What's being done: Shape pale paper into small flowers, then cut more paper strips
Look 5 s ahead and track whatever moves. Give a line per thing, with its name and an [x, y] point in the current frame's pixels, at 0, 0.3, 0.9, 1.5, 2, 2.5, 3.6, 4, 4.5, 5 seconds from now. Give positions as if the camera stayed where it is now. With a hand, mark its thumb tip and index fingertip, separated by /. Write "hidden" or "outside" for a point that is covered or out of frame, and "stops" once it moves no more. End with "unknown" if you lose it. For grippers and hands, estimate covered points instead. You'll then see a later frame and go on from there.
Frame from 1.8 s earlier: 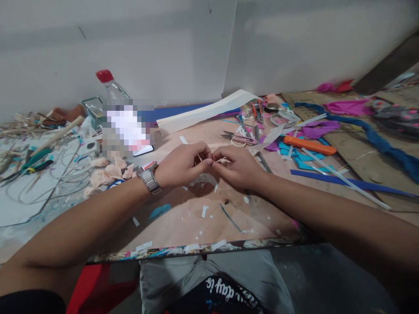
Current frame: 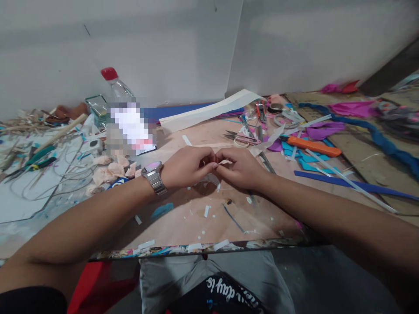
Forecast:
right hand: [215, 166]/[216, 168] [215, 163]/[216, 166] [214, 168]/[216, 172] [215, 167]/[217, 171] [214, 169]/[213, 171] [214, 170]/[213, 172] [218, 175]/[213, 176] [213, 168]/[215, 171] [214, 164]/[217, 166] [214, 163]/[216, 165]

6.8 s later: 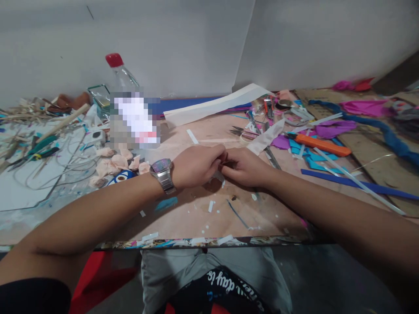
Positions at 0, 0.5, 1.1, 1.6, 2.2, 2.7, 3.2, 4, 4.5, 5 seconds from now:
left hand: [217, 161]/[221, 161] [218, 161]/[221, 162] [217, 161]/[221, 161] [216, 154]/[221, 149] [216, 156]/[225, 140] [215, 157]/[228, 143] [214, 156]/[227, 144] [216, 158]/[226, 145] [216, 158]/[225, 148] [214, 161]/[223, 152]
right hand: [221, 168]/[219, 171] [222, 168]/[219, 171] [221, 168]/[219, 171] [219, 160]/[219, 161] [218, 158]/[220, 158] [220, 157]/[221, 158] [221, 158]/[222, 158] [220, 159]/[221, 160] [221, 163]/[221, 163] [222, 165]/[222, 167]

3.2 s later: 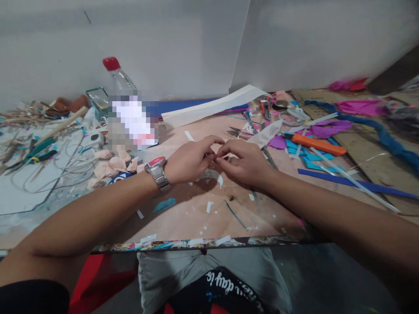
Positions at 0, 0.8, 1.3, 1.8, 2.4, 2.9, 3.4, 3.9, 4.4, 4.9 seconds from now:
left hand: [212, 157]/[224, 145] [213, 159]/[223, 146] [213, 159]/[222, 149] [211, 161]/[220, 153] [211, 162]/[219, 155] [211, 162]/[220, 154] [211, 162]/[220, 154] [214, 163]/[217, 157] [215, 165]/[219, 159] [212, 161]/[224, 150]
right hand: [218, 158]/[219, 159] [218, 160]/[218, 161] [219, 163]/[218, 164] [219, 166]/[219, 168] [220, 167]/[218, 169] [219, 166]/[219, 168] [219, 166]/[218, 168] [219, 169]/[216, 170] [219, 171]/[216, 171] [219, 165]/[218, 166]

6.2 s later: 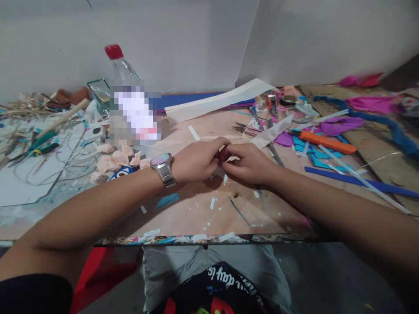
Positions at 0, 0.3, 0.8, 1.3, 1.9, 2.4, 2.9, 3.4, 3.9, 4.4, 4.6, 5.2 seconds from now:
pale crepe paper strip: [268, 136] [270, 135] [271, 132] [274, 130] stops
left hand: [215, 159]/[228, 151] [217, 157]/[229, 147] [219, 150]/[231, 136] [227, 145]/[230, 136] [231, 143]/[223, 147] [230, 145]/[224, 149] [227, 148]/[225, 152] [223, 150]/[226, 152] [230, 152]/[224, 158] [231, 146]/[223, 157] [232, 149]/[223, 159] [226, 150]/[224, 159]
right hand: [223, 164]/[223, 166] [223, 161]/[223, 163] [220, 155]/[224, 154] [225, 149]/[226, 149] [227, 146]/[229, 147] [226, 150]/[228, 150] [223, 152]/[227, 151] [222, 153]/[227, 152] [222, 155]/[227, 152] [223, 153]/[227, 150] [223, 154]/[227, 153] [221, 153]/[225, 150]

